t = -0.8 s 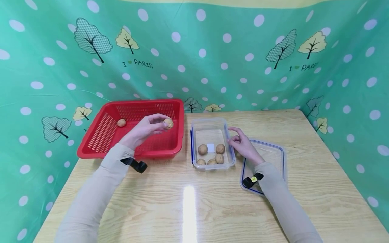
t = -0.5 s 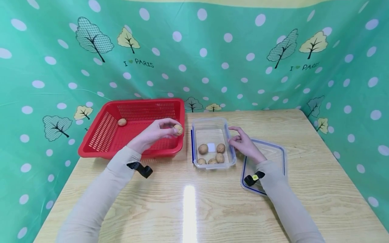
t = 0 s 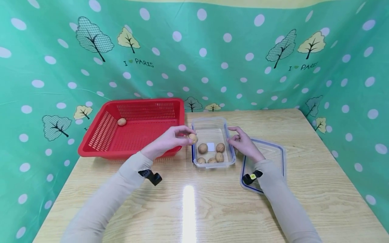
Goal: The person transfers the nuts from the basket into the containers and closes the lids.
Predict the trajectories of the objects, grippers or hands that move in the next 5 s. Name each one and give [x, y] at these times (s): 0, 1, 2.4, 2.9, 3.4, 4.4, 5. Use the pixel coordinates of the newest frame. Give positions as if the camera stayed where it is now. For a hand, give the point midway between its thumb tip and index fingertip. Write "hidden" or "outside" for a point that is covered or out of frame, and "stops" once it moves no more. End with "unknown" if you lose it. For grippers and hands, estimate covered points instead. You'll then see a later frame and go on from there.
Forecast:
round brown walnut: [193, 138] [211, 151] stops
left hand: [192, 139] [211, 152] [208, 147] [195, 131] [183, 122] [137, 90] [125, 94]

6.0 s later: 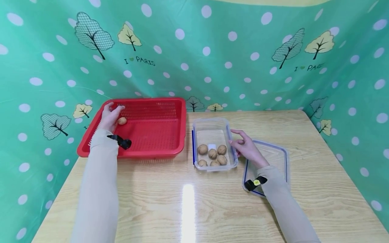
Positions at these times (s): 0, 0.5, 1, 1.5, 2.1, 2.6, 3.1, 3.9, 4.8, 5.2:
round brown walnut: [122, 121] [122, 121] [133, 122] [146, 122] [152, 122] [164, 136] [164, 136] [173, 147] [172, 135] [172, 133]
left hand: [113, 103] [116, 107] [127, 118] [143, 118] [151, 122] [154, 121] [161, 134] [170, 144] [170, 136] [169, 134]

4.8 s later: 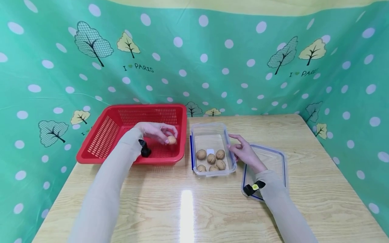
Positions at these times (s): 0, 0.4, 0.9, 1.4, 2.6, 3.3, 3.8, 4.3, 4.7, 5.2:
round brown walnut: [171, 140] [171, 138] [179, 133] [198, 132] [225, 141] [226, 149] stops
clear plastic container with blue clips: [212, 149] [212, 149] [212, 149] [212, 150] [218, 151] [218, 151] [220, 152] stops
left hand: [169, 141] [168, 139] [178, 134] [198, 133] [224, 142] [226, 147] [226, 146] [221, 141] [214, 136] [209, 131]
right hand: [227, 141] [227, 141] [225, 140] [227, 141] [233, 143] [233, 142] [235, 144] [243, 146] [257, 146] [273, 148]

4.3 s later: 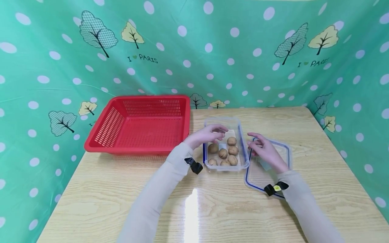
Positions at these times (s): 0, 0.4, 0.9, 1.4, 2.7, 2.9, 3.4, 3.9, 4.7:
clear lid with blue rim: [269, 167] [269, 167] [269, 167] [269, 165] [290, 123] [293, 121] [274, 127] [259, 139] [242, 124]
left hand: [225, 133] [218, 129] [214, 123] [215, 122] [230, 124] [232, 124] [238, 122] [235, 126] [217, 116]
right hand: [247, 139] [262, 139] [278, 141] [281, 142] [318, 100] [323, 93] [302, 95] [275, 104] [268, 124]

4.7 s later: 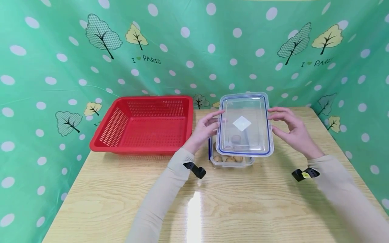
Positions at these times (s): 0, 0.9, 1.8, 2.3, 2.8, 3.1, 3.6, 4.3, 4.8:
clear lid with blue rim: [244, 124] [247, 111] [239, 120] [235, 132] [231, 136] [231, 139] [230, 137] [231, 132] [230, 132]
left hand: [220, 116] [219, 114] [214, 113] [214, 128] [213, 130] [212, 134] [211, 132] [211, 126] [206, 128]
right hand: [270, 124] [270, 118] [261, 116] [254, 126] [248, 132] [247, 133] [246, 131] [251, 125] [247, 126]

